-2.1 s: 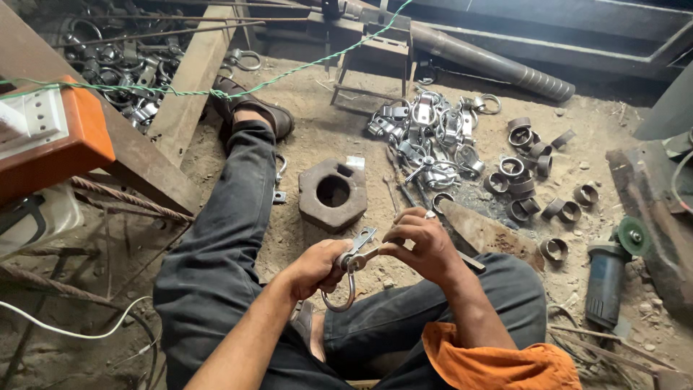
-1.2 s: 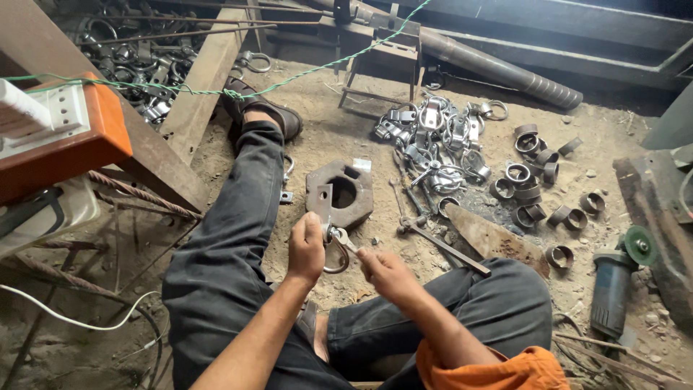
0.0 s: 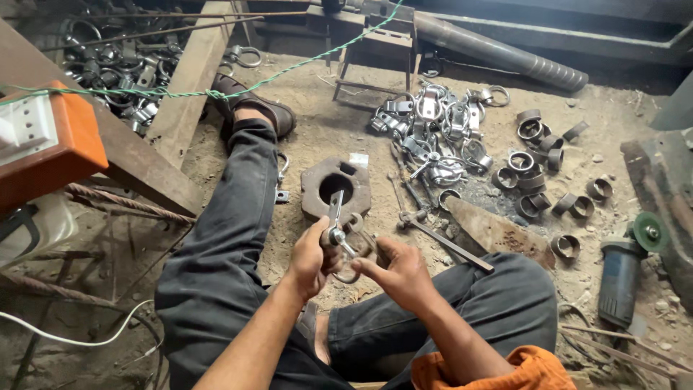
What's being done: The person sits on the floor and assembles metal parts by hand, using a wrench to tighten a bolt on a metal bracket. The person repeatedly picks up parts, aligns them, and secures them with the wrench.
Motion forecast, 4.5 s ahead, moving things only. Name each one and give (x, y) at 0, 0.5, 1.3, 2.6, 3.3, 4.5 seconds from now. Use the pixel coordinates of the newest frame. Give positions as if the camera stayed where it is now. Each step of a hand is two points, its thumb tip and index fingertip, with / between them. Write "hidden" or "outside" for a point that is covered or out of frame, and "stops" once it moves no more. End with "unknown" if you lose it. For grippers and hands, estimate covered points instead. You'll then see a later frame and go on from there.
shiny metal ring shackle with bolted bracket: (338, 236) (361, 228) (362, 230) (341, 255) (331, 236) (339, 246)
small steel open-ended wrench: (365, 249) (393, 224) (393, 226) (367, 252) (346, 259) (360, 253)
left hand: (321, 216)/(330, 237) (291, 210)/(374, 210) (290, 210)/(375, 209) (340, 229)/(347, 249) (314, 215)/(321, 233) (329, 228)/(336, 229)
right hand: (358, 259)/(380, 271) (387, 239)/(383, 246) (386, 239)/(379, 241) (372, 259)/(373, 250) (349, 262)/(356, 286) (360, 258)/(374, 265)

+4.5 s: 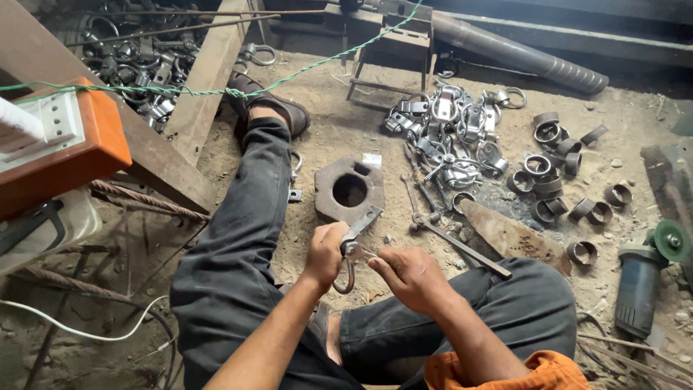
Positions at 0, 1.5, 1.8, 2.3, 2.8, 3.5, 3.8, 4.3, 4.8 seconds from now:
shiny metal ring shackle with bolted bracket: (350, 248) (343, 249) (345, 251) (347, 234) (342, 247) (340, 241) (344, 236) (336, 231) (347, 253)
small steel open-ended wrench: (371, 257) (366, 254) (366, 260) (356, 282) (365, 256) (356, 263) (351, 271) (351, 264) (372, 258)
left hand: (340, 230)/(347, 231) (337, 225)/(340, 244) (339, 226)/(343, 247) (331, 220)/(333, 237) (334, 224)/(340, 242) (326, 220)/(332, 237) (326, 221)/(332, 237) (317, 218)/(325, 233) (344, 231)/(349, 249)
right hand: (371, 262)/(386, 269) (369, 261)/(383, 270) (369, 267)/(377, 274) (360, 274)/(361, 301) (366, 263)/(380, 274) (356, 265)/(366, 290) (354, 273)/(356, 301) (357, 269)/(358, 294) (371, 262)/(383, 271)

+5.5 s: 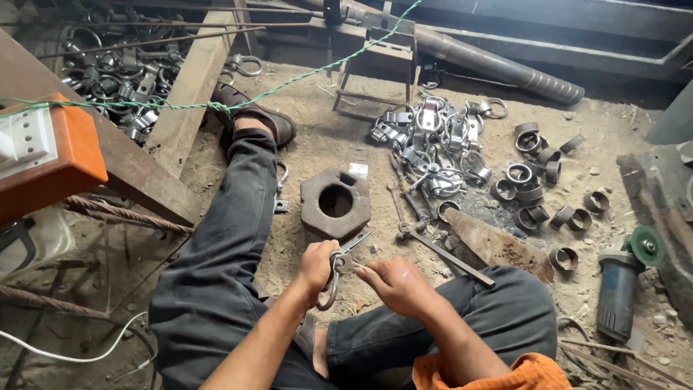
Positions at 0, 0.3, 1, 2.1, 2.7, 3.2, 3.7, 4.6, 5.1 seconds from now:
shiny metal ring shackle with bolted bracket: (336, 263) (334, 261) (329, 244) (331, 254) (330, 242) (325, 239) (313, 243) (299, 246) (301, 242)
small steel open-ended wrench: (360, 266) (356, 271) (339, 278) (351, 264) (339, 269) (354, 265) (391, 200) (398, 208) (401, 203)
dark open-ended wrench: (395, 205) (395, 205) (395, 205) (395, 205) (395, 205) (395, 205) hidden hidden (389, 180)
left hand: (334, 243)/(339, 261) (326, 240)/(331, 258) (310, 228)/(319, 242) (326, 236)/(332, 254) (312, 225)/(319, 238) (307, 223)/(315, 238) (309, 221)/(319, 240) (299, 223)/(331, 206) (295, 223)/(331, 203)
right hand: (359, 271)/(372, 281) (354, 271)/(367, 284) (345, 277)/(351, 307) (349, 268)/(360, 280) (343, 269)/(353, 297) (359, 260)/(362, 286) (386, 216)/(393, 212) (392, 220)/(408, 217) (394, 207)/(396, 204)

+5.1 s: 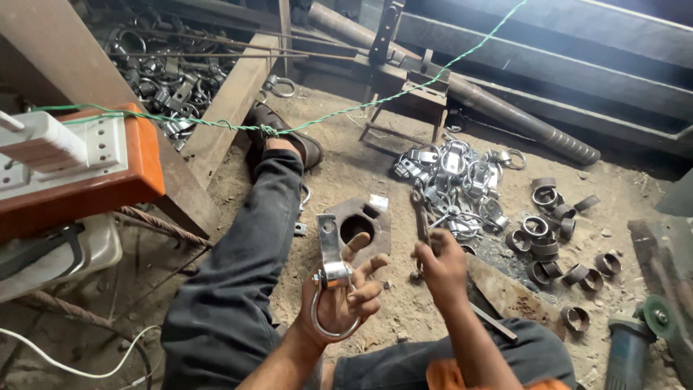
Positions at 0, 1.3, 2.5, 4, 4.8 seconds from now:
shiny metal ring shackle with bolted bracket: (335, 276) (345, 294) (386, 301) (363, 295) (368, 295)
small steel open-ended wrench: (427, 242) (379, 304) (405, 294) (408, 271) (409, 287)
dark open-ended wrench: (422, 220) (391, 307) (409, 277) (409, 266) hidden
left hand: (331, 256)/(367, 239) (325, 255)/(367, 289) (350, 273)/(390, 277) (343, 263)/(397, 288) (351, 270)/(393, 264)
right hand: (419, 245)/(421, 241) (390, 321)/(392, 318) (390, 311)/(389, 311) (415, 288)/(405, 280) (407, 290)/(407, 275)

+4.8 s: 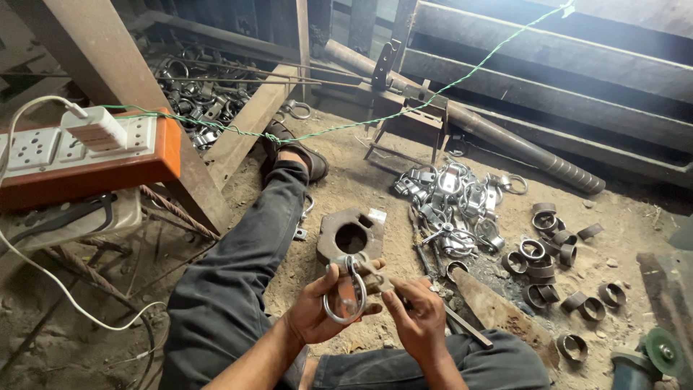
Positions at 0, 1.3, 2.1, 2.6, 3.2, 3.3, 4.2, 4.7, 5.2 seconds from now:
small steel open-ended wrench: (390, 289) (375, 295) (371, 298) (372, 294) (371, 295) (373, 290) (405, 284) (391, 286) (389, 285)
dark open-ended wrench: hidden hidden hidden hidden hidden hidden (396, 270) (376, 276) hidden
left hand: (330, 262)/(373, 263) (337, 265)/(359, 275) (343, 273)/(364, 266) (342, 285)/(363, 261) (335, 282)/(357, 258) (336, 284)/(360, 258) (349, 287)/(372, 288) stops
right hand: (386, 292)/(390, 279) (371, 302)/(379, 286) (360, 322)/(373, 302) (357, 319)/(367, 281) (365, 305)/(367, 286) (370, 301)/(369, 286) (413, 277)/(397, 281) (382, 293)/(376, 275) (387, 291)/(389, 263)

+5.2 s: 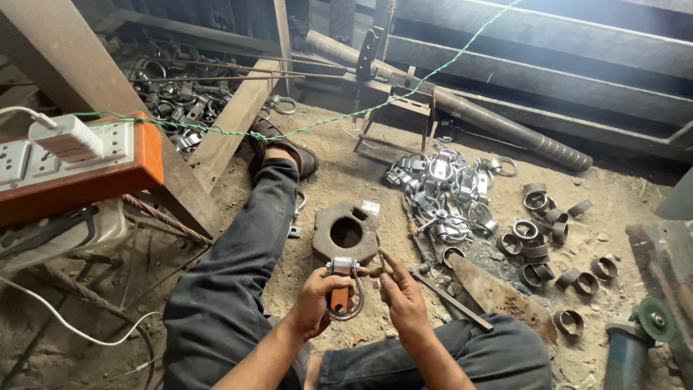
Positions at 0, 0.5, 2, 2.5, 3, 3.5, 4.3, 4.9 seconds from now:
shiny metal ring shackle with bolted bracket: (343, 285) (345, 286) (345, 271) (346, 274) (352, 280) (359, 288) (370, 286) (372, 287)
small steel open-ended wrench: (384, 271) (373, 280) (387, 277) (365, 280) hidden hidden hidden hidden
left hand: (346, 279)/(365, 272) (346, 277)/(357, 274) (352, 270)/(355, 259) (355, 273)/(358, 263) (369, 294)/(364, 270) (364, 303)/(365, 271) (385, 306)/(372, 259) (384, 308)/(369, 255)
right hand: (382, 277)/(382, 249) (376, 288)/(367, 259) (377, 281)/(376, 267) (365, 286)/(359, 284) (365, 291)/(353, 294) (358, 300)/(351, 299) (359, 324)/(355, 314) (371, 313)/(364, 319)

